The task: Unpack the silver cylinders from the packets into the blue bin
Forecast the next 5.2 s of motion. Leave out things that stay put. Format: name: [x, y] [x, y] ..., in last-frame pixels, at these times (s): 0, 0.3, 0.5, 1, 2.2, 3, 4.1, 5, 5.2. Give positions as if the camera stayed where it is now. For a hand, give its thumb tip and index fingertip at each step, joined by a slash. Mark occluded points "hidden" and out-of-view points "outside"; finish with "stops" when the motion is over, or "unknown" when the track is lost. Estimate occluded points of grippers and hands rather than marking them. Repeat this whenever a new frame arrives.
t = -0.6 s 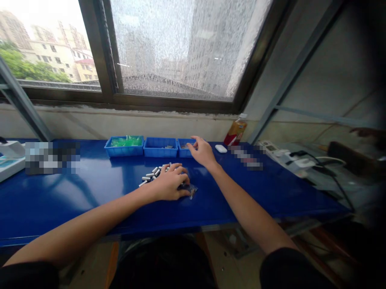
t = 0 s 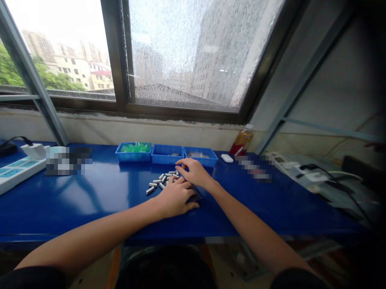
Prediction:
clear plastic packet: [187, 179] [182, 169] [179, 162] [180, 155] hidden hidden hidden hidden hidden
left hand: [199, 204]/[196, 196] [190, 179]/[192, 182] [174, 160]/[178, 161] [174, 157]/[179, 164] [177, 190]/[178, 168] [156, 177]/[158, 177] [166, 166]/[166, 168] [156, 183]/[154, 181] [154, 182]/[153, 181]
right hand: [178, 166]/[176, 165] [181, 157]/[178, 162] [185, 152]/[178, 164] [185, 156]/[185, 158] [193, 161]/[192, 164] [174, 172]/[173, 172] [172, 162]/[171, 165] [181, 156]/[182, 155] [180, 157]/[182, 154]

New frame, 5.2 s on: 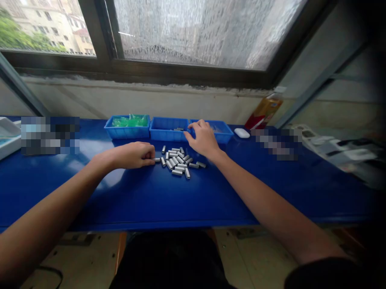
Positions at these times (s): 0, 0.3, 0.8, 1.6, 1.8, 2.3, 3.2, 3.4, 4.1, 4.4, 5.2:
silver cylinder: [157, 160] [157, 154] [169, 147] [172, 145] [171, 143] [169, 139] hidden hidden hidden hidden hidden
left hand: [153, 163]/[152, 162] [154, 153]/[153, 155] [169, 149]/[161, 160] [105, 148]/[103, 151] [131, 143]/[137, 140] [169, 142]/[164, 151] [162, 169]/[163, 168] [162, 155]/[160, 160] [166, 148]/[165, 148] [163, 146]/[165, 151] [163, 143]/[165, 139]
right hand: [186, 132]/[188, 129] [185, 131]/[186, 128] [171, 148]/[170, 148] [175, 146]/[174, 146] [174, 144]/[174, 147] [171, 144]/[170, 140] [184, 130]/[187, 128] [175, 142]/[177, 135] [167, 148]/[168, 149] [171, 143]/[172, 144] [168, 151]/[169, 147]

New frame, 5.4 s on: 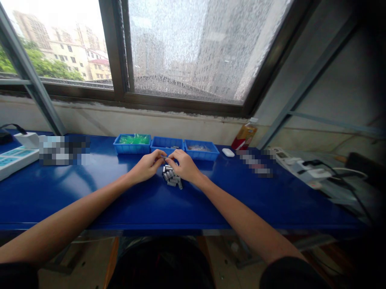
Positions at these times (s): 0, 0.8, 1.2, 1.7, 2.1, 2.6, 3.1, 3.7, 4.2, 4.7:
silver cylinder: [165, 159] [179, 148] hidden hidden hidden hidden hidden hidden hidden hidden
silver cylinder: hidden [162, 170] [163, 164] [166, 158] [166, 159] [180, 148] hidden hidden hidden hidden
silver cylinder: hidden hidden hidden hidden hidden hidden hidden [165, 159] [168, 160] [179, 148]
left hand: [164, 159]/[165, 157] [159, 170]/[161, 169] [162, 164]/[161, 167] [164, 161]/[165, 157] [164, 160]/[163, 163] [163, 177]/[167, 177] [164, 170]/[163, 172] [165, 161]/[164, 162] [166, 165]/[166, 166] [166, 177]/[167, 176]
right hand: [166, 160]/[169, 163] [180, 150]/[182, 150] [175, 153]/[176, 149] [168, 157]/[168, 163] [167, 159]/[166, 158] [181, 150]/[182, 150] [181, 149]/[182, 146] [167, 161]/[169, 165] [170, 159]/[170, 159] [182, 149]/[182, 148]

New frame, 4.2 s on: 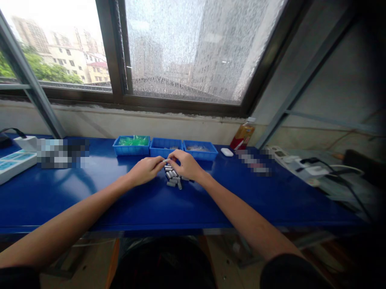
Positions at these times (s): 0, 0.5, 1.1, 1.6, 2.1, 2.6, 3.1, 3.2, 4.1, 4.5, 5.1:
silver cylinder: [167, 161] [178, 149] hidden hidden hidden hidden hidden hidden hidden hidden hidden
silver cylinder: hidden hidden hidden [167, 159] [179, 148] hidden hidden hidden hidden hidden hidden
silver cylinder: hidden hidden hidden hidden hidden hidden hidden [163, 159] [179, 148] hidden hidden
silver cylinder: hidden hidden hidden hidden hidden hidden hidden hidden [168, 167] [165, 163] [171, 156]
left hand: [165, 166]/[165, 166] [165, 177]/[167, 176] [163, 161]/[160, 170] [163, 160]/[164, 158] [161, 170]/[161, 160] [165, 172]/[169, 167] [162, 160]/[161, 159] [163, 160]/[161, 159] [166, 167]/[165, 167] [162, 159]/[162, 167] [170, 157]/[170, 157]
right hand: [169, 160]/[169, 160] [181, 150]/[181, 148] [163, 166]/[164, 163] [167, 158]/[168, 164] [180, 149]/[179, 150] [177, 148]/[179, 146] [165, 167]/[162, 161] [165, 166]/[162, 161] [180, 149]/[181, 149] [168, 165]/[168, 159] [173, 156]/[174, 159]

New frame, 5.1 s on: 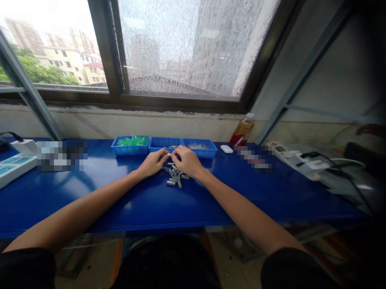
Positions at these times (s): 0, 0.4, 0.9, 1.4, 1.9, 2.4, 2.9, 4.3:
silver cylinder: [170, 155] [178, 147] hidden hidden hidden hidden hidden hidden
left hand: [169, 156]/[170, 156] [170, 164]/[169, 164] [165, 156]/[164, 165] [167, 156]/[167, 159] [169, 175]/[171, 173] [163, 159]/[159, 158] [167, 160]/[167, 159] [164, 157]/[162, 167]
right hand: [172, 154]/[174, 158] [180, 148]/[181, 148] [168, 163]/[169, 159] [169, 157]/[169, 157] [180, 148]/[182, 148] [170, 160]/[170, 154] [169, 157]/[171, 162] [166, 166]/[165, 162]

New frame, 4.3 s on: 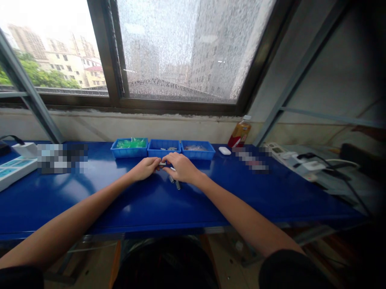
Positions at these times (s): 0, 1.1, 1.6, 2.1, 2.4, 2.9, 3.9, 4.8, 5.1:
silver cylinder: hidden hidden hidden hidden [171, 178] [170, 170] [166, 155] hidden hidden
left hand: [163, 159]/[160, 169] [161, 165]/[158, 171] [164, 165]/[165, 164] [166, 164]/[167, 167] [170, 180]/[176, 179] [167, 163]/[163, 171] [165, 162]/[167, 165] [163, 162]/[160, 170] [164, 161]/[163, 165]
right hand: [164, 168]/[163, 164] [163, 171]/[163, 164] [166, 161]/[166, 162] [169, 158]/[168, 157] [178, 149]/[180, 149] [165, 165]/[165, 163] [170, 155]/[171, 156] [166, 169]/[164, 165] [166, 162]/[168, 165]

